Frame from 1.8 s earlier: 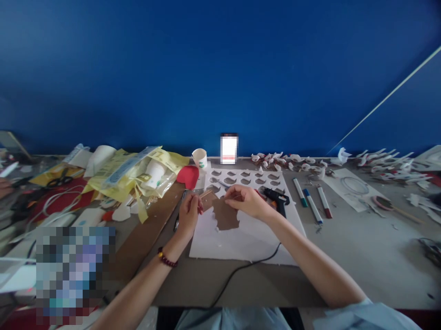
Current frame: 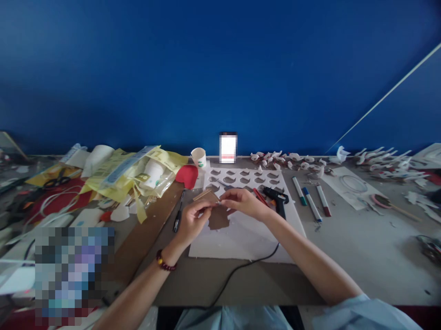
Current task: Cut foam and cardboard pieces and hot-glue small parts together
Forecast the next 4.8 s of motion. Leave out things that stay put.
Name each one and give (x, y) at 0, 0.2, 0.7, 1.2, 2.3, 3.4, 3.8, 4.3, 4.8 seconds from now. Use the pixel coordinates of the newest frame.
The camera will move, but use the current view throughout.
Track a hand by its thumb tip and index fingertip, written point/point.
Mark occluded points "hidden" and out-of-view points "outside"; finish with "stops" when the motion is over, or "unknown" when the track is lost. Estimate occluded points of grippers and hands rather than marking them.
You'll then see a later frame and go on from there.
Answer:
black-handled scissors: (229, 188) (229, 188) (229, 188) (229, 188) (229, 188) (229, 188) (229, 188) (229, 188) (237, 193)
right hand: (223, 203)/(220, 203) (221, 205)/(221, 205) (221, 207)/(220, 205) (219, 206)/(219, 208) (221, 205)/(222, 208) (220, 205)/(219, 207) (221, 206)/(221, 209) (221, 206)/(221, 208) (236, 189)/(233, 191)

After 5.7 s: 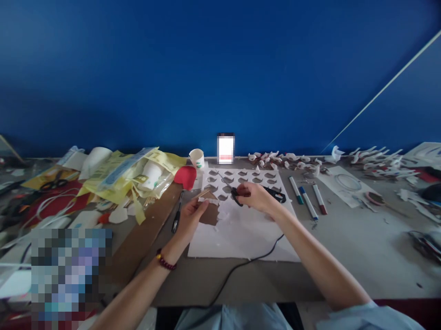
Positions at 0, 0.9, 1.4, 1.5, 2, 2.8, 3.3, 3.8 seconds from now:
jagged brown cardboard piece: (209, 214) (214, 222) (215, 222) (215, 222) (215, 222) (214, 223) stops
black-handled scissors: (236, 193) (234, 225) stops
left hand: (209, 201)/(210, 200) (212, 207)/(213, 207) (214, 208)/(215, 209) (214, 209)/(215, 209) (215, 208)/(216, 208) stops
right hand: (235, 199)/(237, 194) (227, 236)/(236, 231) (226, 235)/(237, 231) (226, 235)/(238, 232) (225, 233)/(236, 234) stops

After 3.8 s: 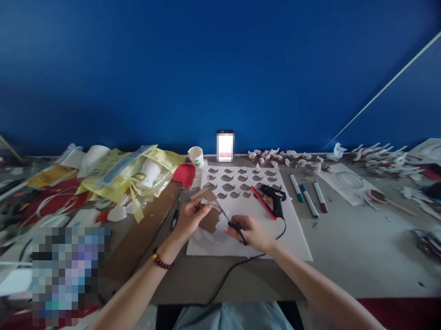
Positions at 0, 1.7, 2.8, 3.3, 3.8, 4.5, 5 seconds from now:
jagged brown cardboard piece: (210, 220) (205, 210) (203, 207) (204, 205) (202, 205) (202, 201) (204, 198)
small white foam piece: (208, 203) (214, 195) (214, 196) (214, 194) (213, 194) (214, 196) (219, 194)
left hand: (211, 205)/(212, 205) (219, 210)/(215, 216) (216, 210)/(214, 217) (217, 208)/(215, 212) (216, 209)/(213, 215) (214, 211)/(210, 211) (219, 208)/(219, 215)

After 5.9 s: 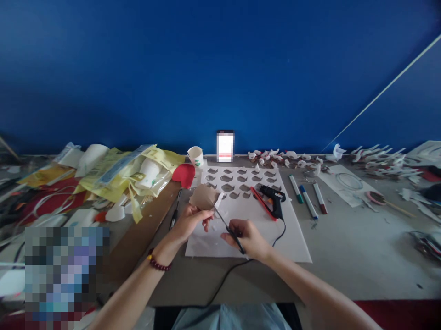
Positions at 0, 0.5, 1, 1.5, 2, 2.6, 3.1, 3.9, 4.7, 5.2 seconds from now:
jagged brown cardboard piece: (205, 197) (207, 194) (211, 195) (214, 195) (217, 195) (219, 200) (221, 201) (229, 208) (230, 209) (231, 214)

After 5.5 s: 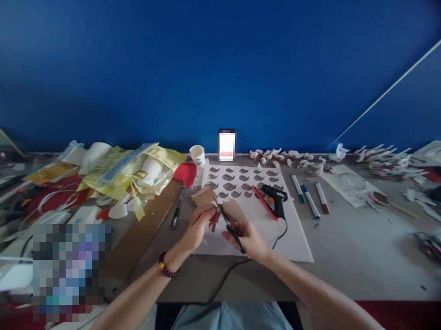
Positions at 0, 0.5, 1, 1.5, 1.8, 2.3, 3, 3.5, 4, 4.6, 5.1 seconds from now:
jagged brown cardboard piece: (234, 212) (233, 214) (231, 210) (229, 216) (228, 218) (230, 203) (233, 197) (212, 186) (206, 188) stops
black-handled scissors: (230, 227) (230, 226) (230, 226) (244, 209) (242, 211) (240, 217) (244, 218) (243, 206) (241, 204) (238, 200) (239, 199)
small white foam piece: hidden hidden hidden (218, 208) (220, 209) (223, 210) (217, 212) (210, 196) (205, 197) (214, 203) (227, 218)
left hand: (216, 208)/(215, 222) (219, 209)/(215, 221) (217, 208)/(215, 222) (215, 207)/(220, 211) (221, 217)/(219, 226) (220, 215)/(223, 222) (216, 211)/(215, 223) (207, 197)/(211, 203) (205, 197)/(205, 200) (216, 205)/(215, 210) (227, 221)/(226, 226)
right hand: (220, 236)/(237, 238) (222, 235)/(237, 235) (221, 235)/(239, 237) (235, 213)/(245, 218) (235, 216)/(238, 217) (231, 222)/(235, 214) (234, 216)/(239, 211) (238, 210)/(249, 217) (245, 208)/(247, 209) (243, 206)/(242, 206) (232, 218)/(230, 220)

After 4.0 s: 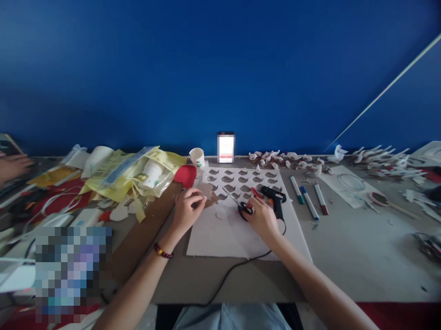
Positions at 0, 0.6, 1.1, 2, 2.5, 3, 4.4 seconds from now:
small white foam piece: (204, 199) (214, 205) (226, 220) (223, 220) (227, 222) stops
left hand: (204, 199)/(205, 202) (215, 207)/(214, 212) (226, 223)/(225, 227) (223, 218)/(223, 224) (228, 224)/(227, 230) (228, 223)/(230, 217) (226, 223)/(229, 218)
right hand: (244, 210)/(246, 210) (242, 207)/(241, 207) (231, 220)/(228, 222) (240, 218)/(239, 220) (230, 222)/(228, 222) (234, 214)/(234, 216) (231, 220)/(231, 224)

